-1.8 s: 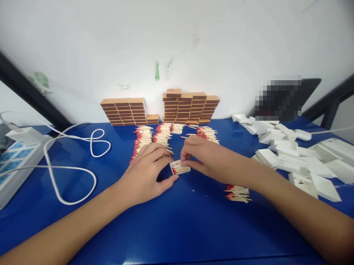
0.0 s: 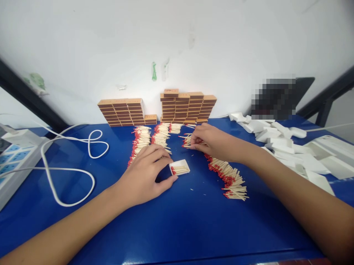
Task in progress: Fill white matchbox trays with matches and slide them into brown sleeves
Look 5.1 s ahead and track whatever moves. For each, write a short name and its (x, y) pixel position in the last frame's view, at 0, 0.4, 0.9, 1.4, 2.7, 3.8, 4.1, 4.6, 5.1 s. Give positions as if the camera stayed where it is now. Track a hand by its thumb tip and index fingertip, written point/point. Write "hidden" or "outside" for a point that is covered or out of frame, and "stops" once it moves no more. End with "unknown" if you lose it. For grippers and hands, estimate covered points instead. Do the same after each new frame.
red-tipped match: (188, 147) (187, 151) (185, 155) (185, 155) (185, 154) (178, 163) hidden hidden hidden
right hand: (190, 146)/(196, 148) (188, 149)/(196, 153) (190, 153)/(193, 156) (191, 153)/(194, 158) (188, 151)/(188, 152) (181, 160)/(184, 164) (181, 156)/(183, 160) (193, 144)/(193, 147) (195, 146)/(197, 149)

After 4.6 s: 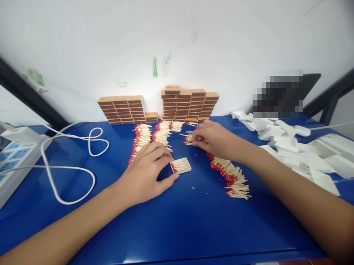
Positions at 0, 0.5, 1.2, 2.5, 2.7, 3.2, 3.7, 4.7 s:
red-tipped match: (189, 144) (190, 146) (189, 145) (191, 143) (190, 143) (190, 144) (189, 149) (179, 163)
right hand: (194, 142)/(195, 145) (197, 143)/(199, 147) (194, 143)/(198, 147) (195, 142)/(195, 143) (195, 141)/(195, 143) (193, 140)/(196, 145) (191, 147)/(194, 149) (179, 159)/(182, 165)

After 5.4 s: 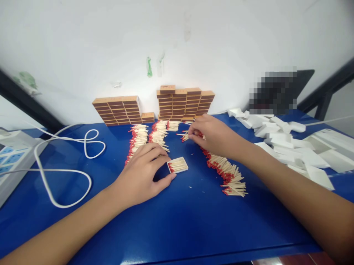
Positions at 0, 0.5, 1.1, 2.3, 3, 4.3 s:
red-tipped match: hidden (186, 141) (177, 159) hidden hidden hidden
right hand: (189, 135)/(191, 139) (189, 139)/(192, 143) (183, 154)/(186, 161) (189, 142)/(185, 142) (185, 142)/(186, 146) (184, 148)/(190, 153)

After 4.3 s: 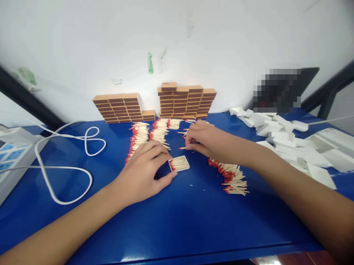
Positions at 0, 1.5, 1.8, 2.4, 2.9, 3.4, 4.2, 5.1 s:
red-tipped match: hidden (187, 138) (186, 137) (183, 142) (177, 161) hidden hidden hidden
red-tipped match: hidden hidden hidden hidden hidden hidden (186, 141) (177, 159)
right hand: (186, 146)/(191, 151) (189, 138)/(188, 136) (189, 137)/(188, 137) (184, 140)/(190, 144) (183, 163)/(185, 169) (187, 144)/(190, 149) (188, 139)/(192, 142) (180, 156)/(183, 159)

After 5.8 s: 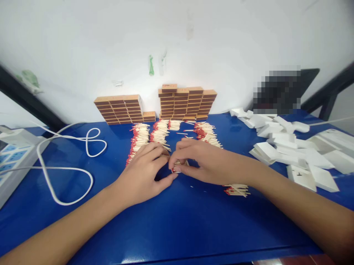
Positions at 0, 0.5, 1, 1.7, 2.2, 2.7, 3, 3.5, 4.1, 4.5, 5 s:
red-tipped match: hidden (179, 166) (187, 163) (200, 146) (195, 148) (188, 147) stops
red-tipped match: hidden hidden hidden (187, 138) (187, 138) (187, 138) (187, 139) (178, 156) (178, 163) hidden hidden
right hand: (178, 166)/(174, 174) (183, 167)/(176, 176) (193, 167)/(189, 173) (201, 142)/(201, 144) (201, 148)/(203, 148) (190, 141)/(192, 143) (192, 140)/(195, 143) (183, 155)/(187, 157) (187, 164)/(187, 167) (189, 136)/(191, 138) (185, 134)/(188, 138)

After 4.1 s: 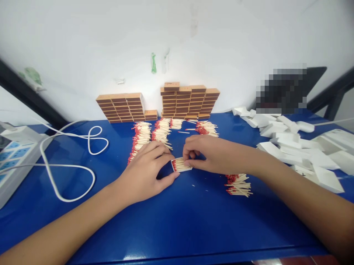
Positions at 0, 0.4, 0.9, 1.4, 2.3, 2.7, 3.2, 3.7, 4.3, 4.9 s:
red-tipped match: (190, 146) (190, 146) (190, 146) (188, 146) (181, 160) hidden hidden hidden hidden hidden
red-tipped match: (184, 132) (184, 132) (183, 134) (187, 145) (181, 160) hidden hidden hidden hidden hidden
red-tipped match: (190, 130) (190, 130) (190, 130) (190, 130) (190, 130) (190, 130) (188, 134) (185, 139) (183, 144) (178, 160)
right hand: (189, 162)/(189, 165) (191, 135)/(193, 137) (187, 133)/(189, 136) (187, 147)/(193, 148) (186, 161)/(189, 163) (182, 154)/(187, 156) (189, 131)/(191, 134) (185, 140)/(188, 142) (185, 142)/(190, 145) (180, 158)/(182, 161)

